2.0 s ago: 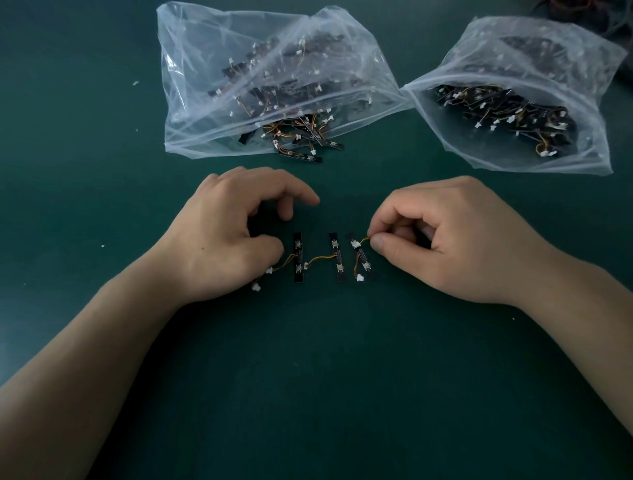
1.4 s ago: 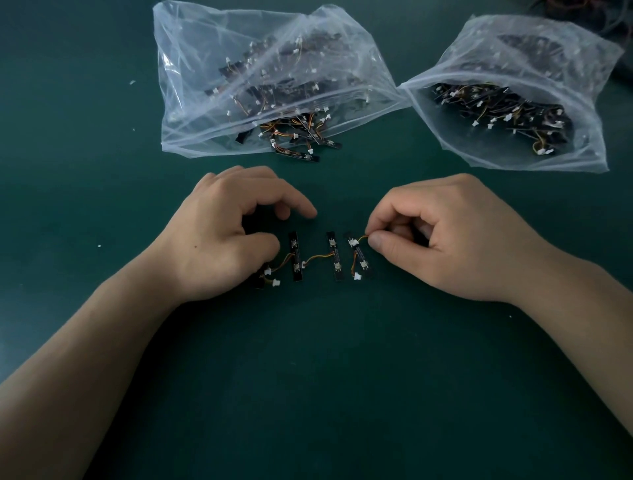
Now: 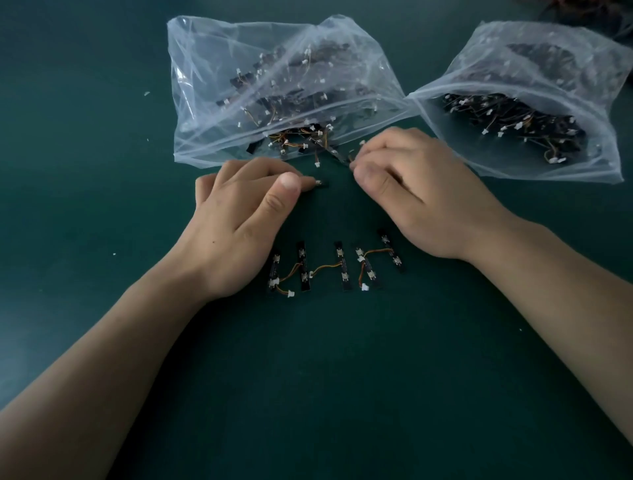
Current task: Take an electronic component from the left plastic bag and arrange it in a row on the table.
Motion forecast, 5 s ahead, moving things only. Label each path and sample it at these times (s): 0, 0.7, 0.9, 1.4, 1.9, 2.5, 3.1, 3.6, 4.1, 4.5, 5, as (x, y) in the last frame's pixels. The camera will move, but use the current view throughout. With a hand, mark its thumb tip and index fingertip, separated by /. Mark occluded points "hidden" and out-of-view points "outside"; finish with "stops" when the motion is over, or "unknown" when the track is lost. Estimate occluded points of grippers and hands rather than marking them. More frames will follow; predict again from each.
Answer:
black LED strip with orange wire: (341, 157) (364, 172) (364, 175) (363, 180) (365, 175) (357, 182) (369, 191) (364, 191) (363, 193) (362, 197) (363, 199)
black LED strip with orange wire: (316, 183) (306, 184) (300, 177) (294, 208) (294, 214) (315, 202) (307, 203) (322, 198) (328, 204) (334, 205) (349, 209)
left hand: (288, 169)/(319, 182) (297, 182)/(297, 184) (290, 177)/(304, 164) (279, 181)/(312, 176) (278, 216)/(314, 202) (300, 203)/(312, 191) (270, 220)/(310, 192) (313, 201)/(325, 198) (324, 201)/(332, 182) (330, 200)/(336, 189) (345, 200)/(352, 191)
right hand: (361, 163)/(354, 184) (375, 168)/(380, 172) (372, 173)/(373, 170) (363, 180)/(360, 174) (366, 169)/(355, 159) (360, 185)/(356, 183) (395, 159)/(367, 158) (372, 160)/(366, 172) (368, 166)/(363, 177) (364, 167)/(359, 180) (365, 176)/(360, 180)

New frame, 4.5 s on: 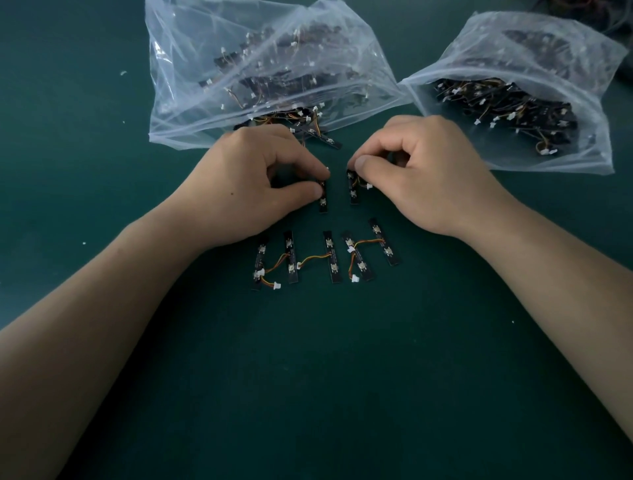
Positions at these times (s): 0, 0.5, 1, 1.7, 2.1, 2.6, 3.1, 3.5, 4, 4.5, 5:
black LED strip with orange wire: (383, 241) (383, 241) (383, 241) (383, 247) (382, 247) (382, 247) (382, 247) (389, 257) (383, 248) stops
black LED strip with orange wire: (352, 186) (353, 188) (356, 190) (364, 203) (366, 204) (370, 205) (367, 201) (364, 196) stops
black LED strip with orange wire: (323, 194) (338, 198) (337, 199) (338, 199) (338, 199) (337, 199) (345, 202) stops
left hand: (319, 188)/(326, 177) (335, 189)/(342, 179) (336, 194)/(340, 175) (332, 183)/(336, 176) (339, 194)/(338, 175) (334, 192)/(338, 174) (345, 193)/(342, 180) (344, 193)/(341, 180) (342, 193)/(340, 179) (337, 186)/(340, 178) (305, 146)/(315, 140)
right hand: (355, 155)/(349, 168) (355, 164)/(350, 168) (355, 166)/(346, 170) (353, 194)/(358, 182) (355, 191)/(356, 181) (355, 191)/(352, 180) (353, 180)/(349, 164) (336, 231)/(325, 141) (349, 189)/(335, 128) (360, 179)/(353, 176) (365, 155)/(354, 166)

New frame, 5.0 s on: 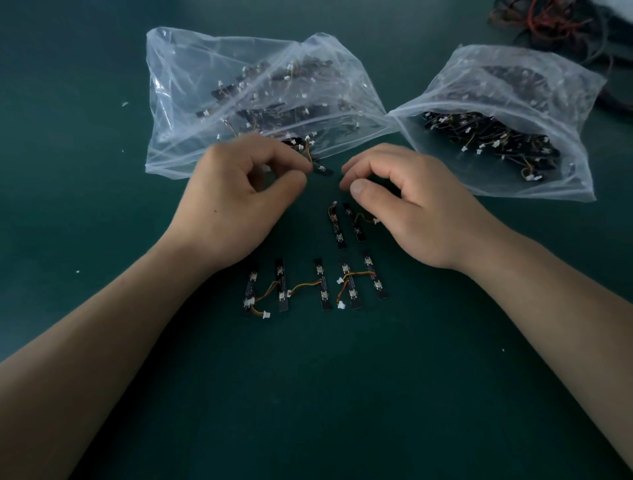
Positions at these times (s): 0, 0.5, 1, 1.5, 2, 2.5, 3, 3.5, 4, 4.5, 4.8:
black LED strip with orange wire: hidden hidden (294, 159) (303, 181) (306, 225) (315, 225) (312, 223) (312, 235) stops
black LED strip with orange wire: (320, 168) (322, 169) (344, 145) (373, 158) (373, 158) (370, 164) (367, 168) (344, 188) (319, 196) (317, 232) (308, 223)
left hand: (296, 175)/(306, 169) (286, 179)/(295, 160) (283, 171)/(291, 155) (281, 171)/(285, 169) (294, 207)/(304, 203) (308, 204)/(314, 200) (327, 229)/(321, 220) (312, 194)/(313, 182) (305, 181)/(299, 196) (312, 211)/(302, 225) (298, 206)/(292, 219)
right hand: (355, 183)/(345, 192) (351, 174)/(332, 186) (366, 153)/(352, 176) (377, 168)/(355, 131) (386, 154)/(370, 142) (383, 157)/(366, 145) (381, 161)/(363, 148) (361, 177)/(351, 168) (345, 188)/(331, 164) (340, 198)/(316, 165) (342, 198)/(340, 205)

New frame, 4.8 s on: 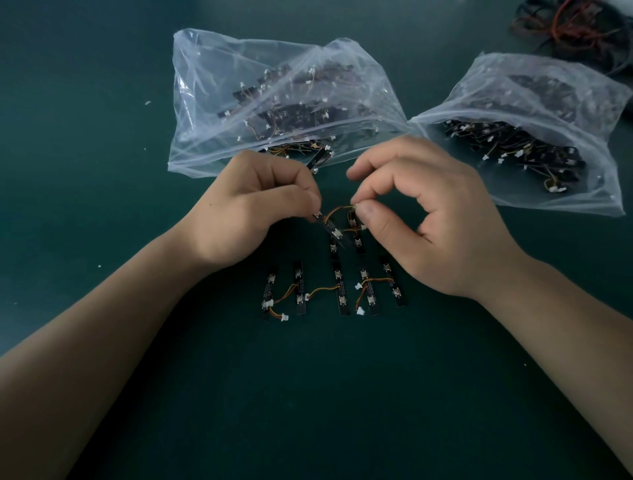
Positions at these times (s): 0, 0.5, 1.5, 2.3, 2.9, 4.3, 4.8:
black LED strip with orange wire: (329, 227) (311, 224) (298, 235) (302, 236) (296, 243) stops
left hand: (321, 210)/(314, 222) (318, 188)/(300, 215) (311, 158)/(323, 181) (312, 162)/(324, 183) (309, 160)/(321, 182) (281, 267)/(281, 259) (274, 265)/(274, 261)
right hand: (364, 204)/(361, 210) (351, 214)/(352, 216) (330, 233)/(330, 236) (330, 227)/(330, 232) (324, 231)/(326, 239) (399, 175)/(392, 189) (395, 177)/(387, 191)

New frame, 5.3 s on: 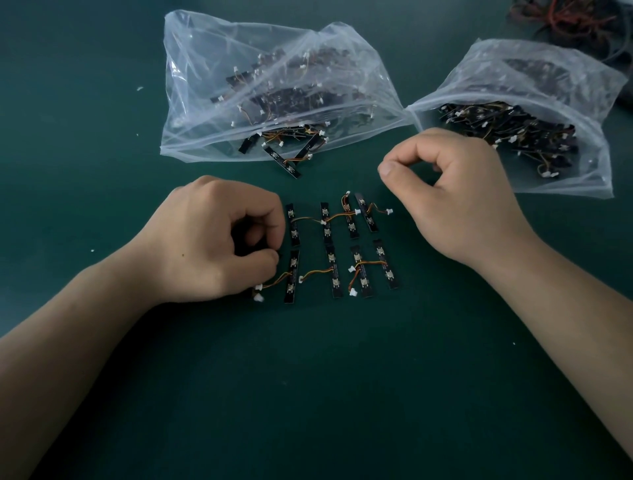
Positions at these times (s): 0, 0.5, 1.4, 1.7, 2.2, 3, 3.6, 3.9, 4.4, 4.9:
black LED strip with orange wire: (281, 161) (281, 161) (264, 203) (259, 217) (266, 211) (271, 226) stops
left hand: (267, 258)/(269, 247) (263, 188)/(282, 181) (251, 198)/(264, 185) (234, 214)/(245, 210) (263, 208)/(266, 204) (271, 261)/(276, 133) (276, 222)/(274, 208) (279, 228)/(283, 217) (271, 218)/(282, 203) (190, 203)/(237, 197)

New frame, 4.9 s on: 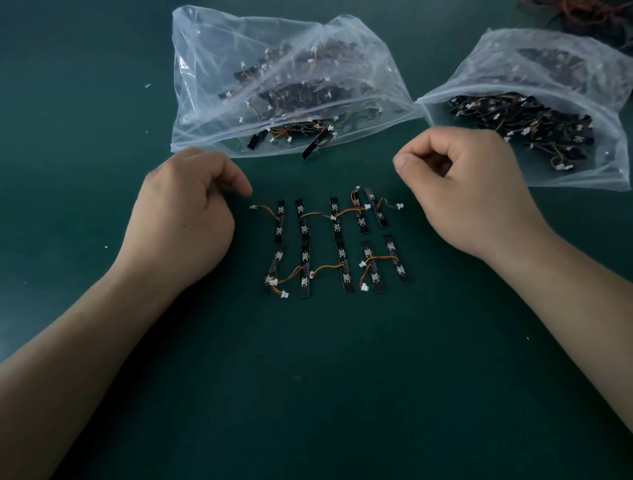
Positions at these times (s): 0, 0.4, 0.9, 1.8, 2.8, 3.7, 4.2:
black LED strip with orange wire: (372, 265) (372, 265) (372, 265) (372, 265) (353, 267) stops
black LED strip with orange wire: (396, 258) (396, 258) (396, 258) (396, 258) (363, 266) stops
black LED strip with orange wire: (377, 207) (377, 207) (377, 207) (377, 207) (327, 210) (355, 207) (399, 202)
black LED strip with orange wire: (360, 212) (360, 212) (360, 212) (360, 212) (321, 208) (337, 204) (384, 197)
black LED strip with orange wire: (335, 218) (335, 218) (335, 218) (335, 218) (309, 222) (328, 205) (375, 196)
black LED strip with orange wire: (302, 220) (302, 220) (302, 220) (302, 220) (302, 215) (319, 207) (365, 196)
black LED strip with orange wire: (279, 221) (279, 221) (279, 221) (284, 221) (296, 222) (312, 213) (321, 208)
left hand: (201, 200)/(247, 193) (204, 195)/(242, 193) (210, 196)/(241, 193) (225, 234)/(252, 213) (284, 214)/(287, 214) (292, 208)/(304, 202) (294, 212)/(320, 205)
right hand: (400, 157)/(395, 171) (401, 169)/(399, 175) (400, 170)/(398, 175) (428, 230)/(398, 207) (366, 260)/(339, 222) (314, 211)/(328, 189) (362, 200)/(365, 187)

